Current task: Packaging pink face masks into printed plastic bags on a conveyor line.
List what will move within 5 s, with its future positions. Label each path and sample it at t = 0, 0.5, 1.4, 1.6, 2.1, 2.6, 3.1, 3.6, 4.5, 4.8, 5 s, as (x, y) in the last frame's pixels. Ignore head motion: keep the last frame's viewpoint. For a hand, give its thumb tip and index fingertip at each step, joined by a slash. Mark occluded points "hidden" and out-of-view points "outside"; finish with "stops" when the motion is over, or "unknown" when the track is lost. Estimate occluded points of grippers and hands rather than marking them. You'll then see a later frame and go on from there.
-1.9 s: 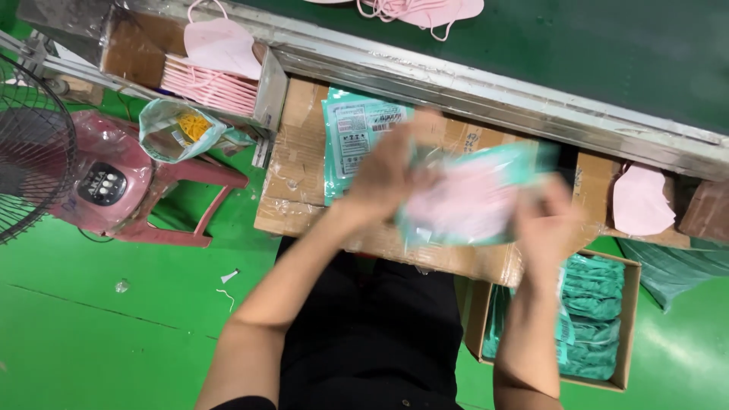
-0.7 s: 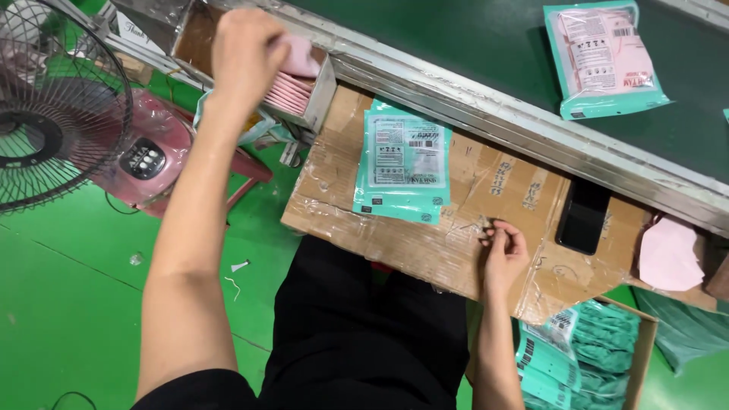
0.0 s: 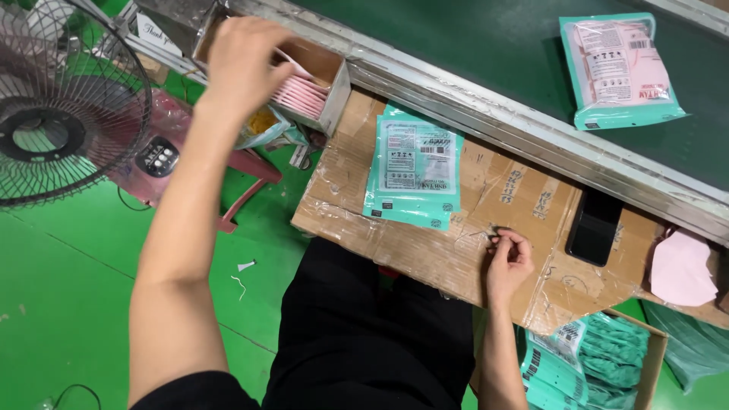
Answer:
stack of pink face masks: hidden hidden outside outside (467, 2) (579, 234) (508, 244) (503, 239) (443, 230) (462, 223) (468, 214)
teal printed plastic bag: (418, 166) (418, 166) (418, 166) (418, 166) (418, 166) (418, 166) (418, 166) (418, 166) (421, 161) (479, 168) (442, 170)
left hand: (281, 66)/(283, 41) (288, 65)/(292, 59) (450, 259)/(463, 252) (451, 257)/(463, 251) (480, 44)/outside (539, 252)/(577, 228) (485, 279)/(490, 204) (477, 257)/(482, 216) (429, 202)/(432, 194) (437, 215)/(428, 195) (439, 219)/(439, 205)
right hand: (504, 236)/(500, 233) (503, 236)/(497, 234) (499, 233)/(494, 230) (499, 233)/(493, 230) (499, 233)/(493, 230) (538, 244)/(566, 223) (488, 263)/(556, 230) (508, 262)/(510, 242) (450, 226)/(459, 223) (477, 219)/(483, 213) (473, 215)/(488, 204)

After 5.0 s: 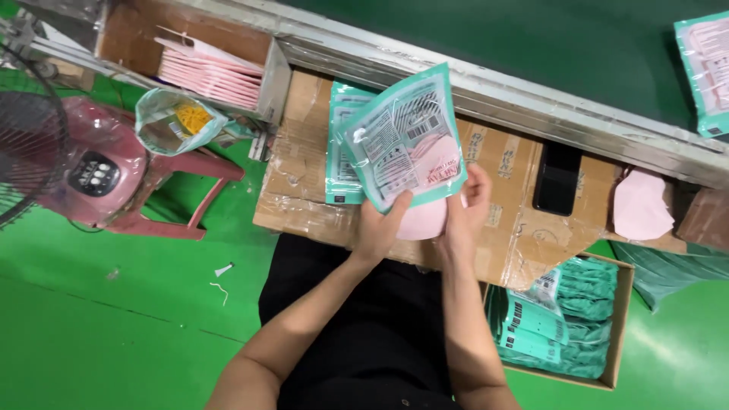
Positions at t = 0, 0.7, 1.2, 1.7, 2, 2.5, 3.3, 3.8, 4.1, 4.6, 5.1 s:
stack of pink face masks: (428, 191) (449, 189) (466, 226) (465, 228) hidden hidden (489, 247) (576, 214) hidden hidden hidden
teal printed plastic bag: (404, 139) (422, 187) (449, 225) (443, 225) (440, 227) (439, 225) (445, 240) (514, 211) hidden hidden hidden
left hand: (409, 193)/(406, 177) (427, 212)/(441, 187) (414, 200)/(415, 194) (424, 207)/(423, 204) (430, 219)/(429, 209) (445, 223)/(443, 210) (449, 218)/(448, 214) (413, 199)/(420, 184) (394, 198)/(395, 179) (369, 178)/(345, 147) (380, 182)/(358, 151)
right hand: (443, 181)/(458, 167) (454, 215)/(467, 201) (502, 209)/(505, 205) (477, 218)/(479, 212) (456, 231)/(460, 219) (454, 224)/(458, 219) (462, 236)/(464, 232) (580, 226)/(581, 221) (674, 207)/(684, 197) (440, 184)/(465, 155) (428, 186)/(447, 156)

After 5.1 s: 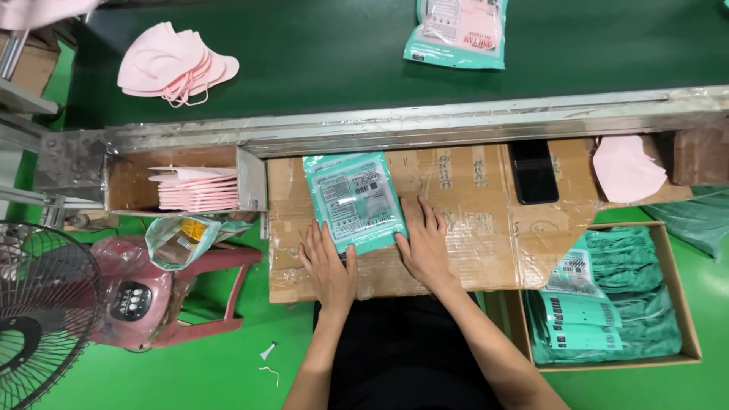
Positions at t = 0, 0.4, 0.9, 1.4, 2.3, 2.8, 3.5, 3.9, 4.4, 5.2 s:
stack of pink face masks: (174, 65) (174, 65) (174, 65) (174, 65) (174, 65) (416, 148) (450, 238) (452, 228) (385, 250) (406, 232)
teal printed plastic bag: (354, 202) (354, 202) (354, 202) (354, 202) (354, 202) (354, 202) (354, 202) (354, 202) (334, 196) (365, 195)
left hand: (352, 245)/(322, 224) (350, 247)/(323, 226) (351, 250)/(322, 228) (352, 249)/(322, 229) (332, 130)/(285, 84) (432, 183)/(445, 170) (449, 269)/(419, 197) (429, 250)/(416, 214) (358, 242)/(360, 228) (384, 241)/(380, 229)
right hand: (396, 235)/(403, 203) (396, 234)/(404, 204) (395, 237)/(406, 205) (398, 235)/(411, 201) (405, 234)/(415, 201) (465, 211)/(501, 172) (428, 262)/(460, 206) (470, 235)/(476, 213) (399, 236)/(399, 223) (415, 226)/(422, 212)

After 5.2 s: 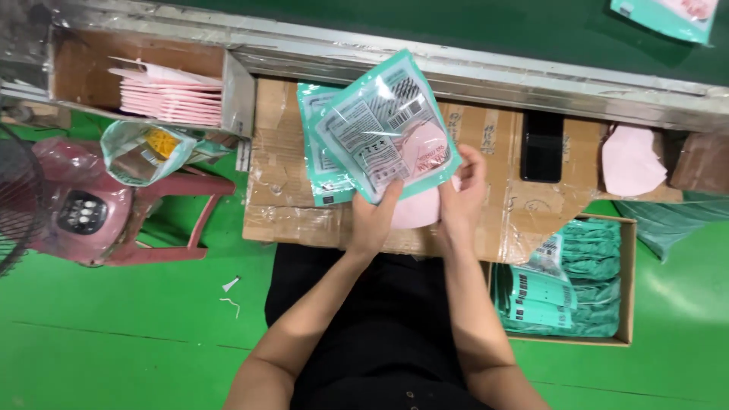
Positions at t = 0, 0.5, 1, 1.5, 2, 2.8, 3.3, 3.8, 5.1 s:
stack of pink face masks: (421, 177) (413, 144) (427, 198) (424, 214) (409, 213) (407, 203) (431, 217) (425, 216) outside
teal printed plastic bag: (385, 128) (417, 138) (450, 186) (436, 208) (406, 206) (408, 196) (433, 210) (434, 206) outside
left hand: (401, 182)/(396, 168) (454, 245)/(457, 239) (396, 174)/(396, 159) (395, 183)/(393, 173) (397, 197)/(400, 186) (385, 179)/(388, 175) (401, 193)/(401, 188) (429, 205)/(425, 195) (350, 171)/(315, 138)
right hand: (433, 171)/(444, 157) (449, 175)/(443, 172) (489, 178)/(505, 157) (475, 184)/(475, 181) (427, 204)/(431, 198) (440, 195)/(440, 188) (464, 188)/(466, 183) (442, 205)/(445, 200) (397, 174)/(411, 137)

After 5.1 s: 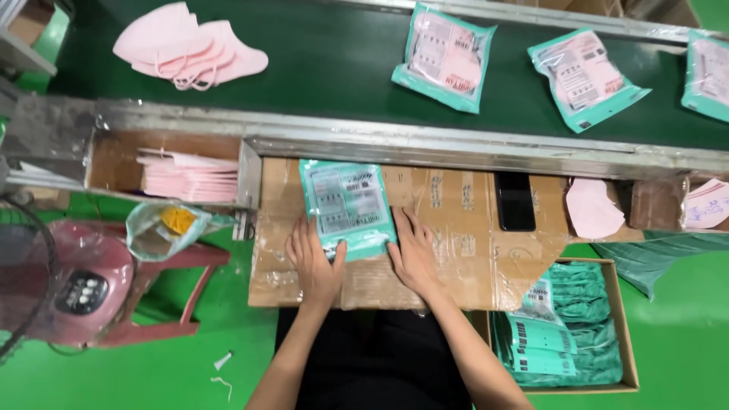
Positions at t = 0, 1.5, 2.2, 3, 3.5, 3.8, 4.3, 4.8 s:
stack of pink face masks: (188, 48) (188, 48) (188, 48) (472, 213) (451, 242) (453, 248) (454, 246) (411, 244)
left hand: (345, 244)/(312, 217) (356, 243)/(334, 219) (363, 206)/(341, 180) (475, 245)/(500, 235) (439, 275)/(418, 210) (442, 276)/(426, 221) (439, 267)/(424, 220) (350, 242)/(355, 232)
right hand: (388, 243)/(397, 209) (404, 243)/(416, 209) (419, 231)/(427, 206) (474, 238)/(493, 208) (442, 264)/(483, 213) (439, 274)/(485, 214) (444, 270)/(449, 243) (432, 235)/(427, 226)

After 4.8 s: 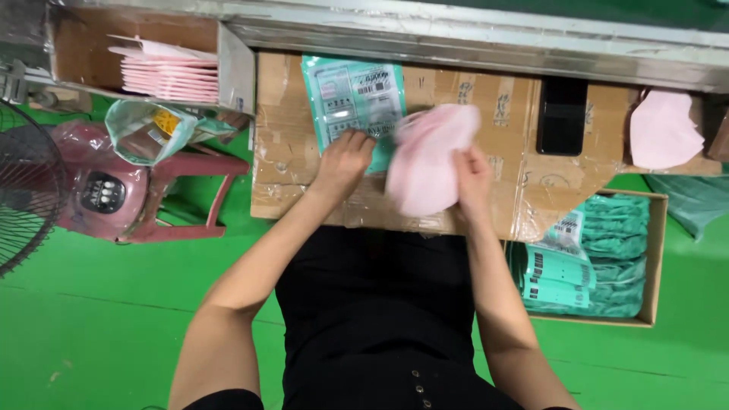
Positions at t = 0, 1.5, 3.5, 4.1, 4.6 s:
stack of pink face masks: (431, 159) (404, 121) outside stops
teal printed plastic bag: (355, 110) (405, 121) outside stops
left hand: (361, 152)/(368, 141) (450, 226)/(454, 216) unknown
right hand: (458, 151)/(454, 140) (440, 168)/(435, 164) (516, 134)/(514, 113) (465, 192)/(498, 152) (479, 188)/(492, 159)

